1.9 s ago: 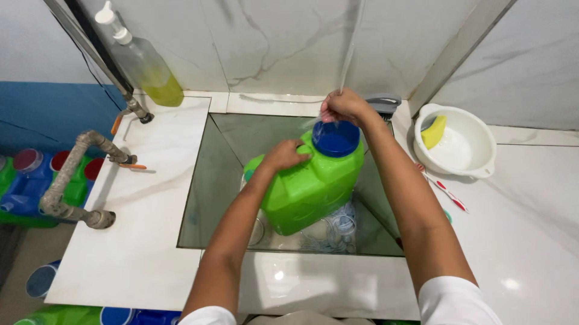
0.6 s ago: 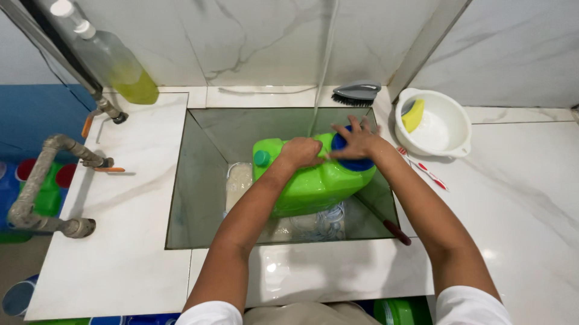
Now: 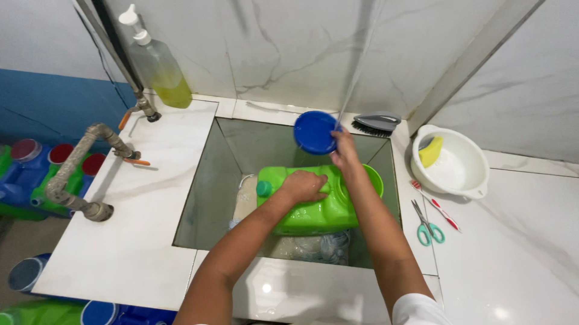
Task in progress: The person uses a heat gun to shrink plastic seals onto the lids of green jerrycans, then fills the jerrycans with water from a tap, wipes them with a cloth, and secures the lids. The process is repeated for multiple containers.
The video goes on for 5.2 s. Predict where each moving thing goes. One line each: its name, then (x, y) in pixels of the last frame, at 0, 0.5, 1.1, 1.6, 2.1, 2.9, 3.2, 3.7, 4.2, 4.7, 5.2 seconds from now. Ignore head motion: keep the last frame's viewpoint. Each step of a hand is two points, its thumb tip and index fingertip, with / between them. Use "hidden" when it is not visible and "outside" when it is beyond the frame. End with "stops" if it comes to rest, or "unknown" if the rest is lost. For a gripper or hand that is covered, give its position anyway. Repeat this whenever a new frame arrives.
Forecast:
green jerrycan: (317, 202) (319, 203) (308, 194) (305, 194) (290, 194) (318, 196) (310, 198) (279, 147) (238, 121) (234, 116) (239, 112)
blue jerrycan lid: (317, 132) (317, 128) (384, 174) (435, 236) stops
left hand: (325, 198)/(319, 185) (331, 194)/(325, 177) (321, 167)/(312, 155) (314, 167)/(299, 163) (280, 174)/(268, 168) (331, 169)/(326, 155) (312, 174)/(308, 177) (212, 167)/(223, 175) (107, 172)/(133, 168) (100, 162)/(129, 158) (108, 158)/(132, 155)
right hand: (331, 123)/(327, 115) (334, 118)/(332, 119) (396, 174)/(397, 167) (395, 167)/(398, 167) (330, 128)/(327, 133) (337, 125)/(337, 133) (323, 176)/(325, 150) (317, 85)/(333, 58) (335, 65)/(346, 57) (346, 69)/(352, 68) (347, 69)/(357, 75)

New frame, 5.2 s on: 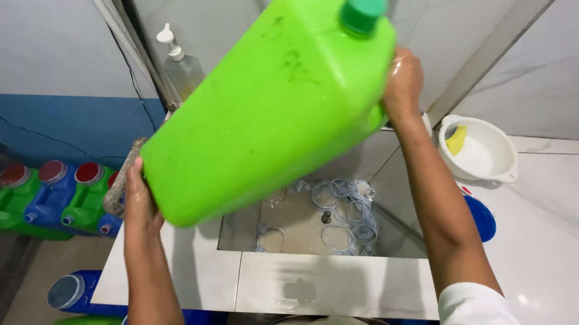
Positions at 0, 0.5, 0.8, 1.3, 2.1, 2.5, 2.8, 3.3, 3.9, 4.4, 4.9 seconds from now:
green jerrycan: (270, 113) (277, 107) (285, 157) (279, 145) (326, 136) (372, 145) (399, 146) (396, 142) (390, 144) (381, 125) (401, 112)
orange valve handle: (176, 171) (176, 171) (176, 171) hidden hidden (160, 155) (157, 159) (148, 157) (157, 163) (167, 166) (178, 170)
left hand: (149, 166)/(167, 163) (149, 160)/(170, 156) (178, 186)/(193, 185) (165, 185)/(178, 184) (189, 99)/(178, 94) (153, 141)/(155, 142) (150, 148)/(146, 144) (157, 154)/(132, 146) (164, 157)/(133, 145) (192, 146)/(182, 144) (225, 130)/(250, 117)
right hand: (372, 63)/(381, 69) (379, 58)/(387, 65) (354, 96)/(368, 96) (359, 91)/(371, 93) (342, 161)/(337, 158) (333, 176)/(329, 173) (342, 178)/(338, 174) (342, 179)/(340, 174) (341, 180)/(339, 174) (341, 167)/(338, 160) (356, 155)/(352, 145)

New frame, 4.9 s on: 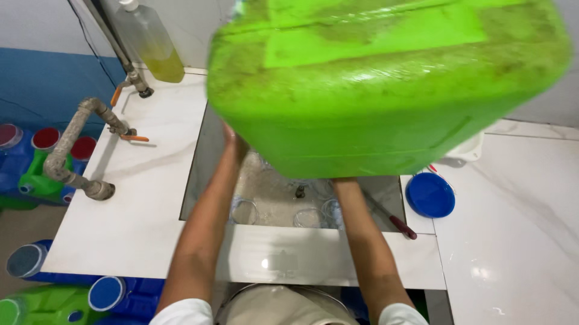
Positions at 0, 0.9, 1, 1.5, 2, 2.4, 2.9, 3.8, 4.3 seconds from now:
green jerrycan: (375, 86) (315, 171) (321, 172) (268, 177) (250, 128) (256, 123) (254, 137) (231, 159) (233, 155)
blue jerrycan lid: (430, 195) (430, 195) (430, 195) (430, 195) (430, 195) (430, 195) (430, 195) (430, 195) (343, 115)
left hand: (188, 96)/(218, 85) (331, 154)/(333, 148) (320, 155)/(323, 150) (243, 175)/(242, 157) (166, 143)/(161, 131) (172, 139)/(168, 132) (171, 146)/(167, 137) (197, 144)/(192, 130) (191, 134)/(186, 120)
right hand: (327, 130)/(325, 119) (339, 158)/(341, 143) (340, 161)/(343, 139) (351, 101)/(367, 87) (311, 130)/(299, 139) (318, 131)/(308, 143) (312, 137)/(306, 149) (374, 153)/(386, 150) (340, 136)/(332, 126)

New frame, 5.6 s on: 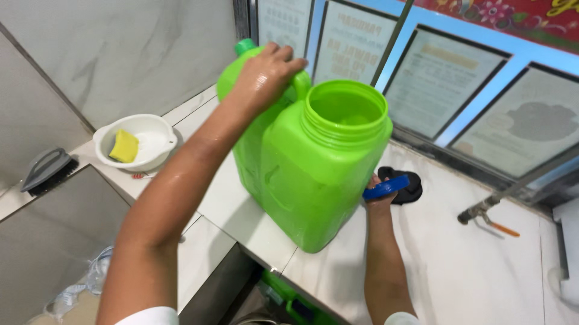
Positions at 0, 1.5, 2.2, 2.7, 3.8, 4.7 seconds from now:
green jerrycan: (303, 158) (319, 152) stops
blue jerrycan lid: (386, 188) (426, 252) (550, 289) (575, 307) (543, 251) (543, 266)
large printed plastic seal band: hidden hidden hidden outside (505, 251) (521, 256)
left hand: (287, 73)/(304, 61) (405, 243)/(405, 246) (516, 271)/(515, 275) (538, 277)/(550, 289) (502, 229)/(505, 229) (540, 271)/(538, 264)
right hand: (391, 167)/(364, 153) (540, 301)/(535, 291) outside outside (526, 286)/(530, 263) (538, 253)/(523, 239)

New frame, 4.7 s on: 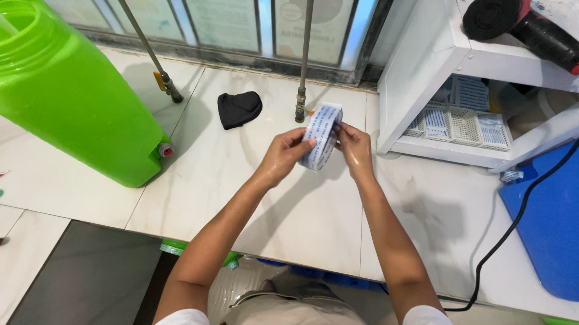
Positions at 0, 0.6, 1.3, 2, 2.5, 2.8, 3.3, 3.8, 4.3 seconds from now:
blue jerrycan lid: (322, 136) (332, 136) (338, 131) (315, 125) (283, 111) (261, 105) (244, 104) (242, 99) (244, 96)
large printed plastic seal band: (320, 135) (330, 134) (337, 130) (322, 123) (289, 107) (266, 100) (248, 98) (245, 96) (242, 110)
red and black heat gun: (508, 18) (508, 18) (508, 18) (504, 10) (469, 115) (368, 160) (343, 167) (344, 169) (354, 164)
left hand: (315, 142)/(322, 136) (327, 142)/(334, 134) (333, 135)/(338, 128) (320, 114)/(324, 113) (281, 100)/(285, 96) (257, 94)/(260, 91) (239, 92)/(240, 91) (230, 89)/(234, 86) (214, 91)/(223, 91)
right hand: (341, 128)/(332, 121) (350, 131)/(343, 118) (358, 122)/(349, 120) (499, 40)/(524, 30) (437, 154)/(426, 142) (358, 188)/(353, 178) (335, 195)/(331, 186) (337, 198)/(333, 191) (350, 192)/(339, 188)

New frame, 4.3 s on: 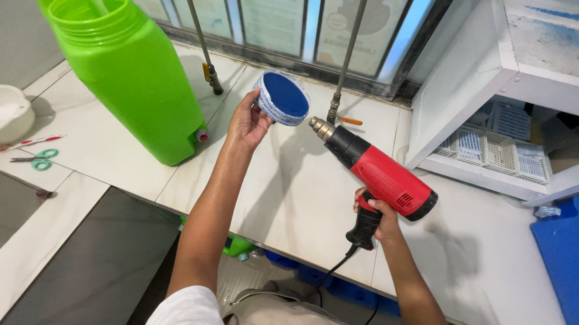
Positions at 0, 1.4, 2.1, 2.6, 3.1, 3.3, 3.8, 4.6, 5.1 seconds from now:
blue jerrycan lid: (283, 97) (282, 107) (266, 106) (261, 99) (263, 93) (268, 95) (258, 115) (228, 148) (228, 148)
large printed plastic seal band: (280, 110) (271, 109) (265, 98) (263, 91) (271, 90) (286, 93) (270, 120) (240, 158) (240, 158)
red and black heat gun: (380, 174) (377, 156) (358, 161) (347, 175) (366, 172) (360, 169) (330, 137) outside outside
left hand: (257, 89)/(265, 90) (259, 98)/(269, 100) (246, 100)/(260, 102) (236, 96)/(256, 88) (281, 106)/(276, 96) (283, 126)/(287, 113) (263, 143)/(265, 133) (462, 176)/(463, 174) (522, 171)/(518, 164)
right hand: (371, 202)/(360, 197) (378, 190)/(364, 184) (351, 194)/(349, 180) (341, 204)/(345, 195) (359, 206)/(357, 194) (358, 202)/(356, 192) (333, 169)/(328, 159) (578, 279)/(570, 250) outside

